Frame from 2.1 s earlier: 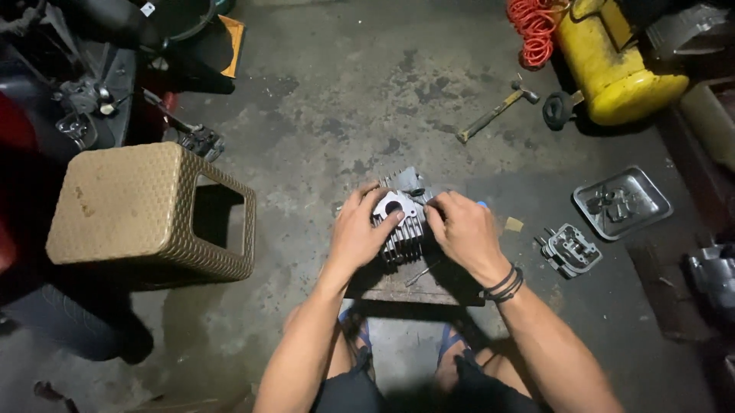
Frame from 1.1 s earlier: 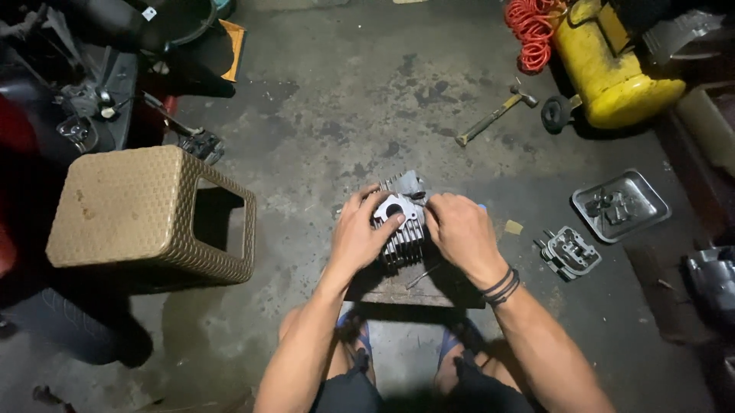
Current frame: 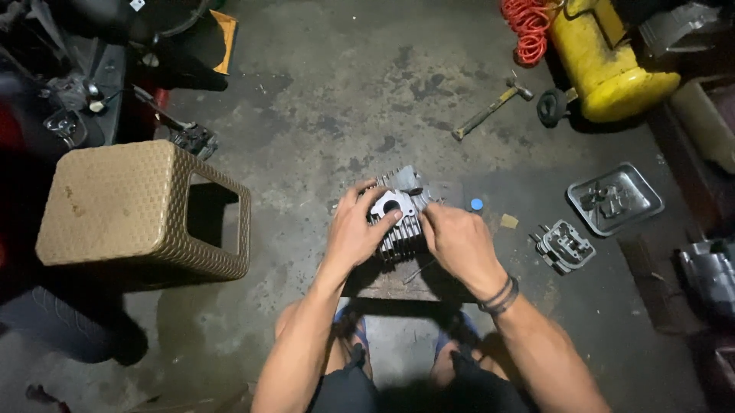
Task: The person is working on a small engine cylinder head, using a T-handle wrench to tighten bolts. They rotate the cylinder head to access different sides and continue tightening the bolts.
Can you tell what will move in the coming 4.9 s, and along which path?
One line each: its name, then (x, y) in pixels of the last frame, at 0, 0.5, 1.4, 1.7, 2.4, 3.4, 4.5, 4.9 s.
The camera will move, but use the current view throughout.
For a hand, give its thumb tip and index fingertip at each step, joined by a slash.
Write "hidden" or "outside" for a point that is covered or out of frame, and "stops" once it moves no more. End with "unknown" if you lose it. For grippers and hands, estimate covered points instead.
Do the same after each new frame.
finned aluminium cylinder head: (396, 216) (397, 215) (397, 215) (398, 215) (397, 217) (396, 215) (405, 203) (405, 208)
left hand: (401, 215)/(389, 191) (401, 215)/(390, 189) (400, 213)/(390, 187) (399, 213)/(387, 189) (399, 214)/(387, 189) (395, 211)/(386, 188) (401, 251)/(382, 183) (396, 252)/(381, 186)
right hand: (427, 216)/(430, 226) (425, 208)/(432, 219) (426, 210)/(432, 218) (430, 225)/(435, 233) (429, 226)/(433, 233) (431, 237)/(437, 238) (439, 237)/(441, 248) (438, 245)/(443, 251)

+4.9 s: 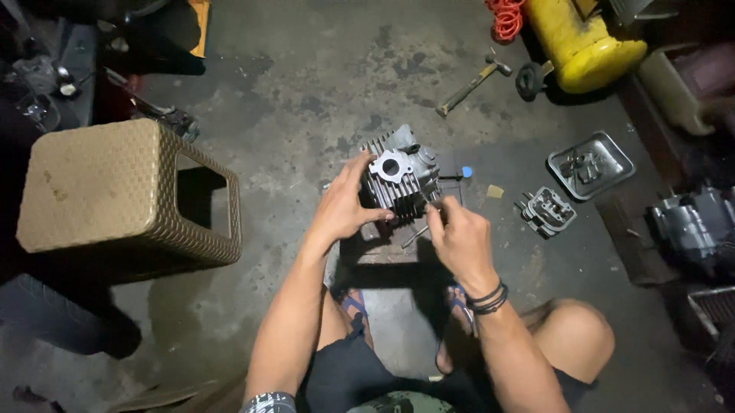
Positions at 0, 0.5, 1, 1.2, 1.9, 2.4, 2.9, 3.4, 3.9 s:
finned aluminium cylinder head: (397, 174) (399, 176) (400, 175) (399, 173) (393, 182) (396, 188) (396, 190) (400, 197) (407, 207)
small thin metal pick tool: hidden hidden hidden hidden (452, 183) (439, 181) (439, 184) (449, 195) (455, 198)
left hand: (391, 218)/(372, 155) (396, 220)/(374, 157) (397, 218)/(376, 154) (395, 219)/(373, 154) (400, 206)/(370, 154) (406, 233)/(367, 169) (407, 239)/(351, 172) (412, 247)/(369, 188) (420, 260)/(394, 222)
right hand: (432, 207)/(437, 213) (420, 201)/(421, 209) (423, 211)/(424, 213) (438, 225)/(442, 224) (459, 186)/(462, 186) (443, 179)/(443, 179) (445, 183)/(444, 183) (459, 185)/(460, 187) (461, 190)/(464, 192)

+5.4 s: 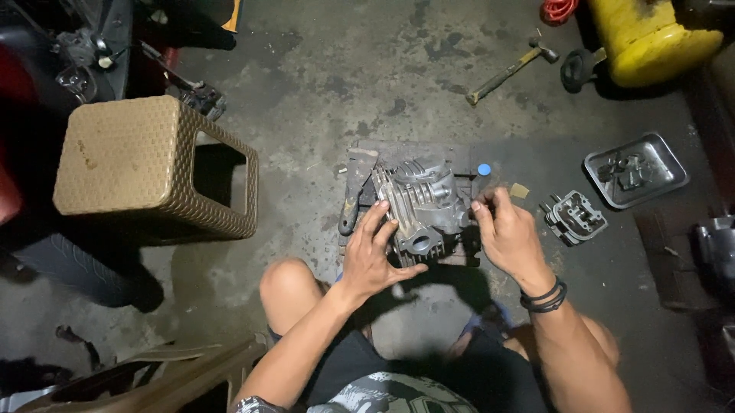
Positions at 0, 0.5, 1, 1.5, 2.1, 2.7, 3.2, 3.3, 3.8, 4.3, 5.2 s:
finned aluminium cylinder head: (421, 211) (420, 211) (421, 212) (421, 212) (418, 210) (402, 184) (399, 173) (398, 172) (400, 181) (408, 189) (416, 187)
small thin metal pick tool: (472, 206) (469, 206) (470, 205) (468, 204) (466, 204) (446, 198) (441, 213) (440, 214) (469, 157) (470, 156) (491, 158)
left hand: (428, 261)/(397, 220) (427, 263)/(403, 224) (427, 265)/(406, 227) (428, 266)/(407, 228) (426, 261)/(403, 218) (406, 228)/(372, 180) (402, 220)/(367, 158) (401, 221)/(366, 155) (380, 197)/(348, 151) (389, 157)/(416, 150) (426, 164)/(403, 148)
right hand: (477, 206)/(482, 205) (475, 207)/(481, 206) (476, 207)/(481, 206) (476, 208)/(479, 205) (475, 205)/(479, 207) (450, 206)/(453, 204) (455, 210)/(457, 209) (455, 211)/(459, 208) (479, 166)/(476, 167) (469, 160)/(468, 153) (491, 164)/(487, 155)

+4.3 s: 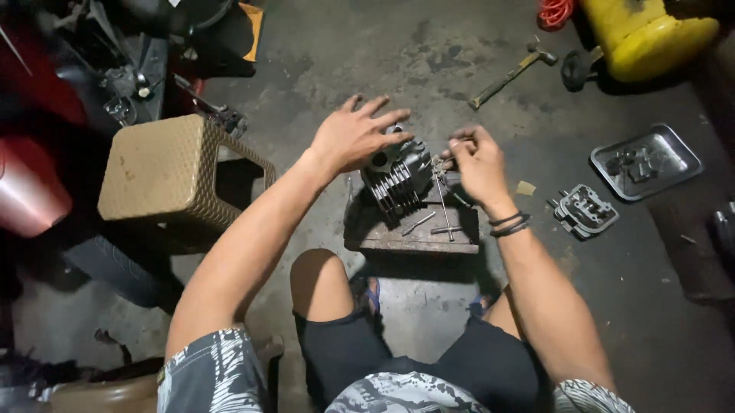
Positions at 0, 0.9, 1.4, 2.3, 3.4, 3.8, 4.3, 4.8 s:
finned aluminium cylinder head: (396, 172) (405, 171) (416, 171) (393, 160) (394, 157) stops
small thin metal pick tool: (455, 140) (473, 140) (484, 132) (447, 140) (447, 125) (430, 117) (423, 124) (423, 126)
left hand: (378, 143)/(403, 135) (412, 148)/(392, 136) (418, 146)/(396, 141) (381, 147)/(370, 159) (397, 171)/(380, 131) (400, 151)/(383, 112) (399, 139)/(383, 113) (401, 139)/(386, 116)
right hand: (454, 144)/(453, 137) (474, 145)/(470, 138) (490, 136)/(488, 131) (449, 138)/(453, 134) (461, 130)/(453, 123) (443, 121)/(437, 113) (428, 129)/(432, 117) (427, 133)/(428, 124)

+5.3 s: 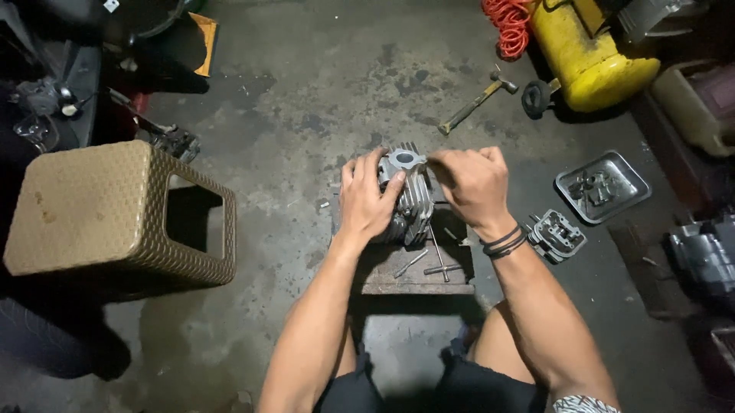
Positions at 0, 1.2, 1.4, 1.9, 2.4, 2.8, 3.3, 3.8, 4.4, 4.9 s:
short steel rod tool: (410, 263) (410, 263) (410, 263) (410, 263) (410, 263) (410, 263) (404, 258) (421, 225) (428, 167) (429, 166)
left hand: (403, 176)/(386, 151) (403, 176)/(383, 151) (402, 176)/(382, 151) (401, 177)/(382, 151) (404, 186)/(386, 154) (403, 192)/(384, 159) (403, 195)/(385, 161) (404, 190)/(386, 156) (404, 168)/(385, 142) (406, 167)/(387, 140)
right hand: (432, 166)/(433, 159) (435, 164)/(434, 159) (437, 169)/(435, 164) (430, 233)/(435, 228) (432, 266)/(429, 257) (460, 214)/(463, 210) (418, 253)/(409, 250) (419, 240)/(425, 236) (432, 172)/(442, 167) (429, 176)/(441, 181)

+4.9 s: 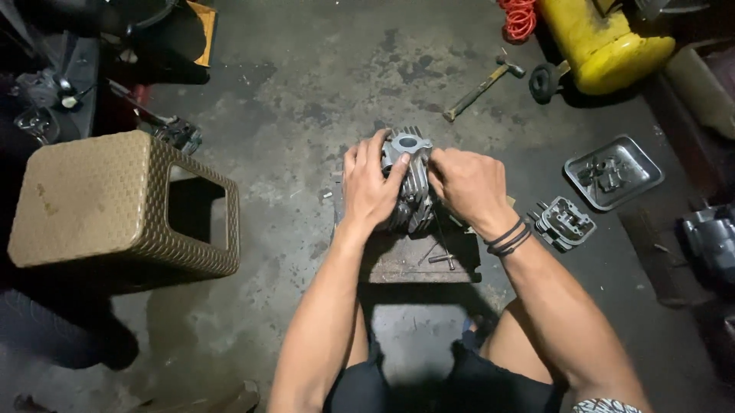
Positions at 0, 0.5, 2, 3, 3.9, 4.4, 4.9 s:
right hand: (432, 168)/(444, 173) (432, 157)/(447, 165) (438, 157)/(448, 165) (436, 154)/(443, 161) (437, 163)/(447, 169) (439, 153)/(449, 158) (435, 163)/(446, 166)

